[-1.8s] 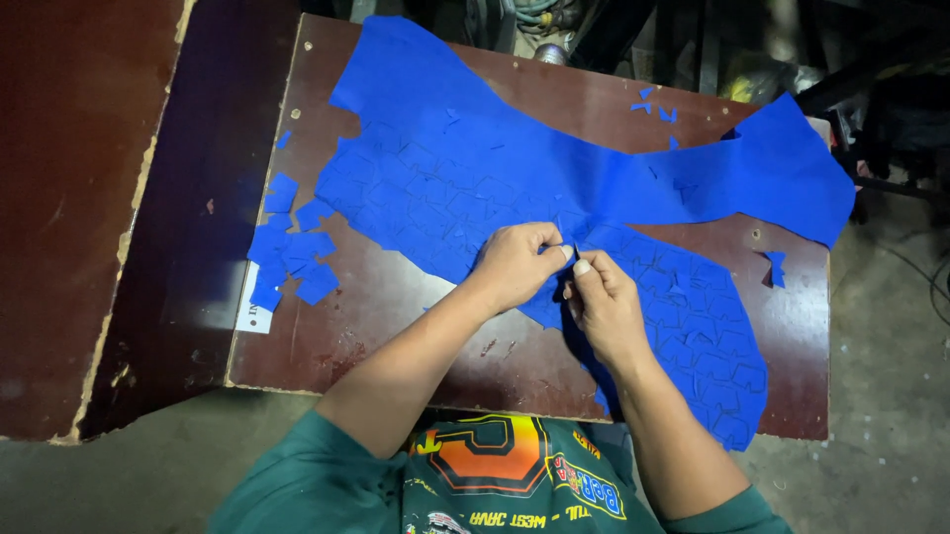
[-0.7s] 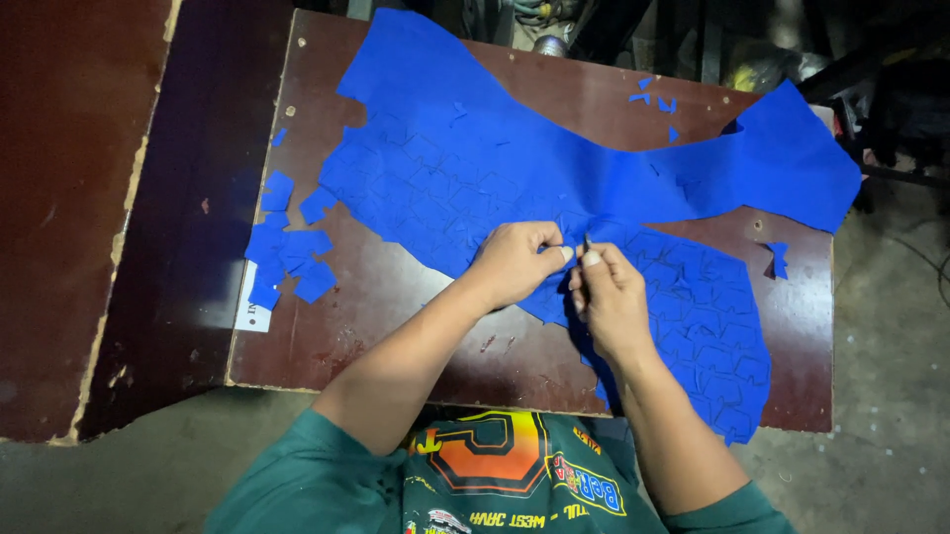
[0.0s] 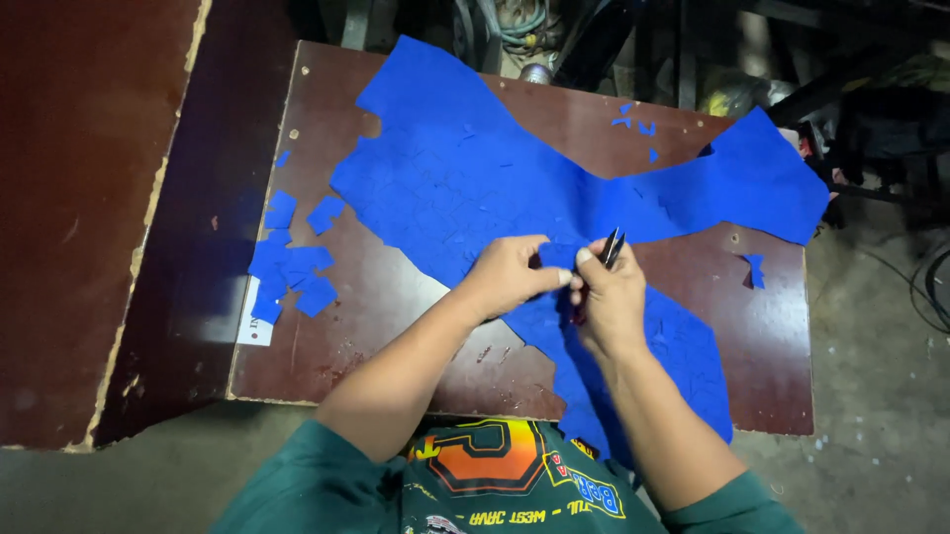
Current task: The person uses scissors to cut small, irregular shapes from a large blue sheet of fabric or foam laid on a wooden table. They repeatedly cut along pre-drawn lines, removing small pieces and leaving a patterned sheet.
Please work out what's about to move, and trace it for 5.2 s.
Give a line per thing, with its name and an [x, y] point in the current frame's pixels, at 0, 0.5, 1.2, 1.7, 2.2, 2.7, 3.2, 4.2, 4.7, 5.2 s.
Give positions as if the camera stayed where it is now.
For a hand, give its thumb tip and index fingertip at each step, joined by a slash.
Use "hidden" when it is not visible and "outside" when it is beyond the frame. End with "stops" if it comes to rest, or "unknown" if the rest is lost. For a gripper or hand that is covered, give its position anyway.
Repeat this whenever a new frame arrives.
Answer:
small red-handled scissors: [598, 271] [575, 293] [567, 289] [566, 283] [570, 283] [595, 276] [573, 300] stops
left hand: [564, 280]/[558, 276] [546, 256]/[545, 256] [546, 250]/[549, 244] [548, 244]/[547, 246] [549, 247]/[550, 250] [562, 268]/[554, 259] [544, 254]/[541, 261] [547, 261]/[542, 270] stops
right hand: [579, 251]/[589, 248] [580, 274]/[565, 252] [576, 265]/[560, 261] [574, 267]/[556, 266] [572, 265]/[556, 265] [580, 258]/[586, 255] [575, 282]/[552, 273] [566, 283]/[548, 285] stops

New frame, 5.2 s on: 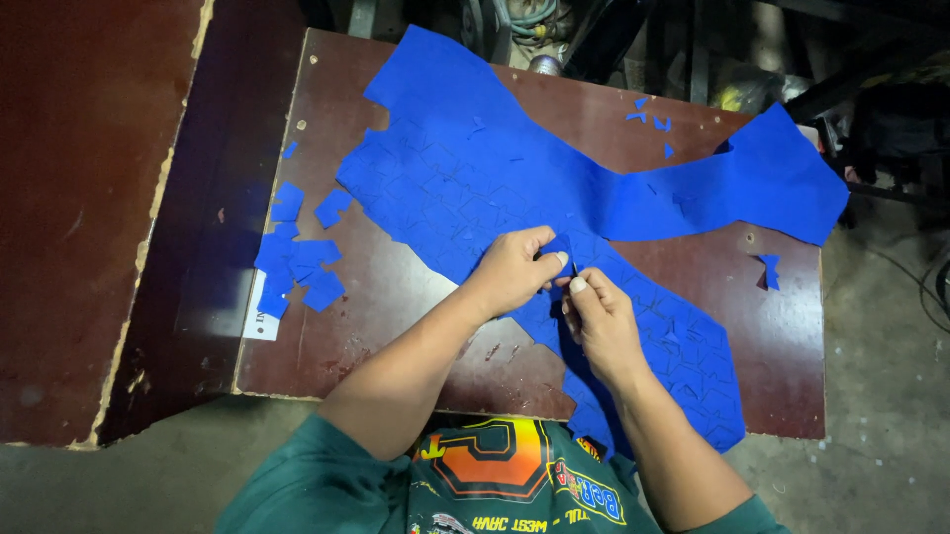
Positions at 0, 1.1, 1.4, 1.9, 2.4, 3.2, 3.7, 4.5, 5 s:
right hand: [575, 281]/[558, 287] [579, 279]/[561, 285] [578, 281]/[562, 291] [579, 281]/[563, 286] [590, 278]/[574, 279] [581, 282]/[558, 279] [582, 279]/[560, 277] [583, 279]/[563, 276] [604, 269]/[581, 265]

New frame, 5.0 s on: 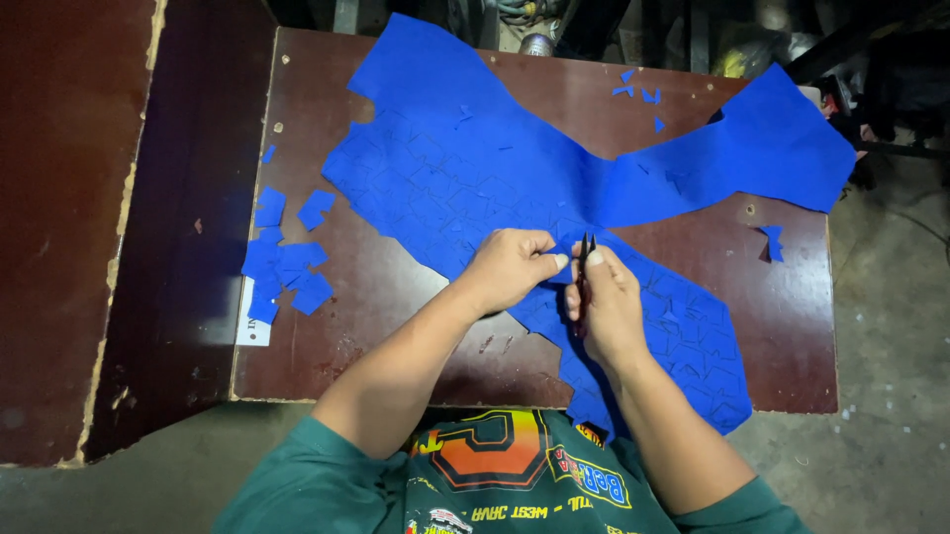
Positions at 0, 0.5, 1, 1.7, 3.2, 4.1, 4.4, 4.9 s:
small red-handled scissors: [583, 282] [579, 287] [589, 286] [595, 279] [568, 286] stops
left hand: [555, 262]/[549, 271] [549, 248]/[550, 257] [553, 259]/[548, 253] [552, 267]/[557, 261] [541, 234]/[542, 233] [537, 234]/[542, 224] [542, 242]/[550, 229] [544, 244]/[551, 231]
right hand: [595, 253]/[572, 251] [582, 265]/[569, 254] [575, 270]/[575, 258] [577, 258]/[583, 264] [571, 268]/[550, 265] [566, 268]/[545, 269] stops

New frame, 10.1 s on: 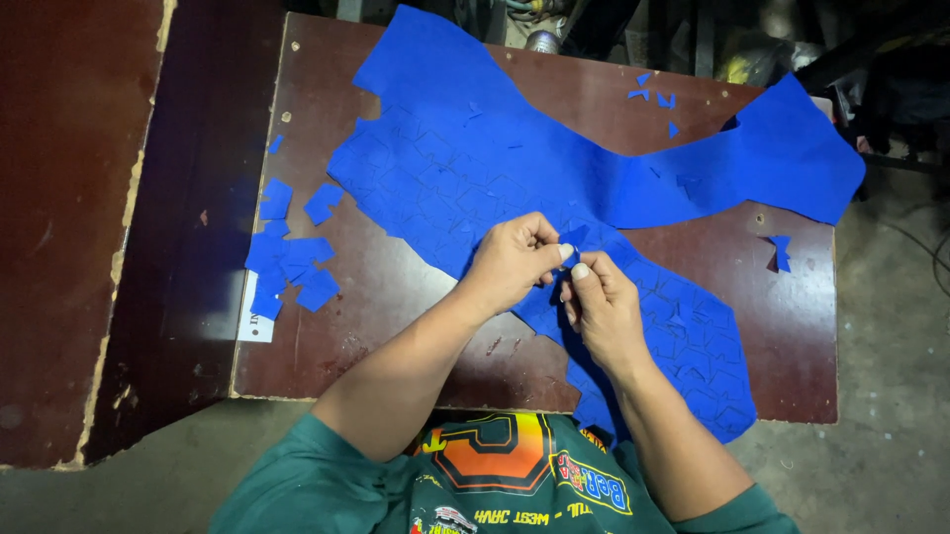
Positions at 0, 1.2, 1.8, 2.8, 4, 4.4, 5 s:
left hand: [561, 253]/[561, 252] [556, 240]/[557, 230] [564, 248]/[568, 243] [557, 251]/[563, 246] [560, 252]/[564, 253] stops

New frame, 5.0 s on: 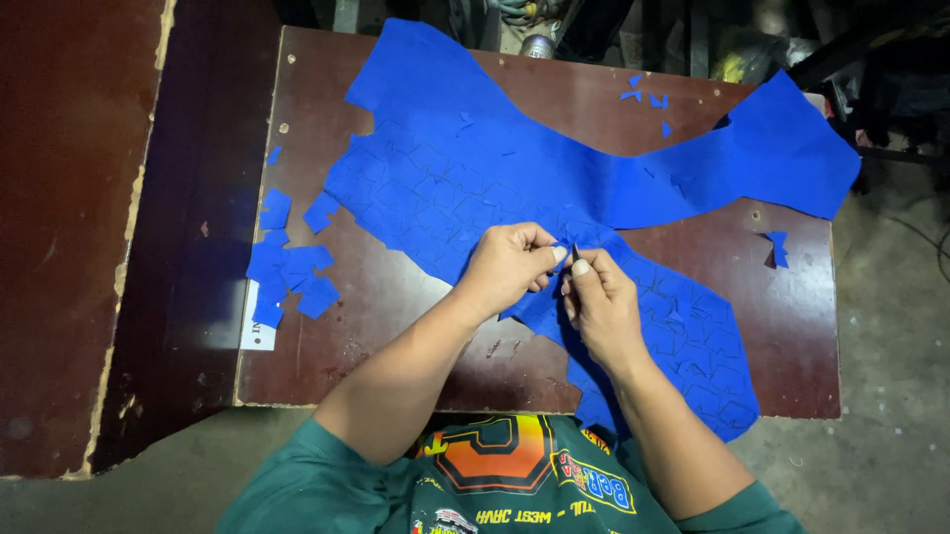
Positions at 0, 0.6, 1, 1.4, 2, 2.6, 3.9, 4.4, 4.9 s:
small red-handled scissors: [577, 280] [596, 285] [594, 286] [592, 296] [572, 291] stops
left hand: [554, 256]/[560, 255] [552, 257]/[563, 248] [559, 266]/[566, 255] [557, 251]/[559, 239] [550, 243]/[556, 229] stops
right hand: [580, 263]/[562, 264] [583, 269]/[582, 255] [577, 266]/[577, 268] [596, 264]/[577, 262] [576, 264]/[552, 276] [576, 265]/[552, 278] [573, 264]/[552, 280] [578, 267]/[555, 272] [576, 263]/[554, 272]

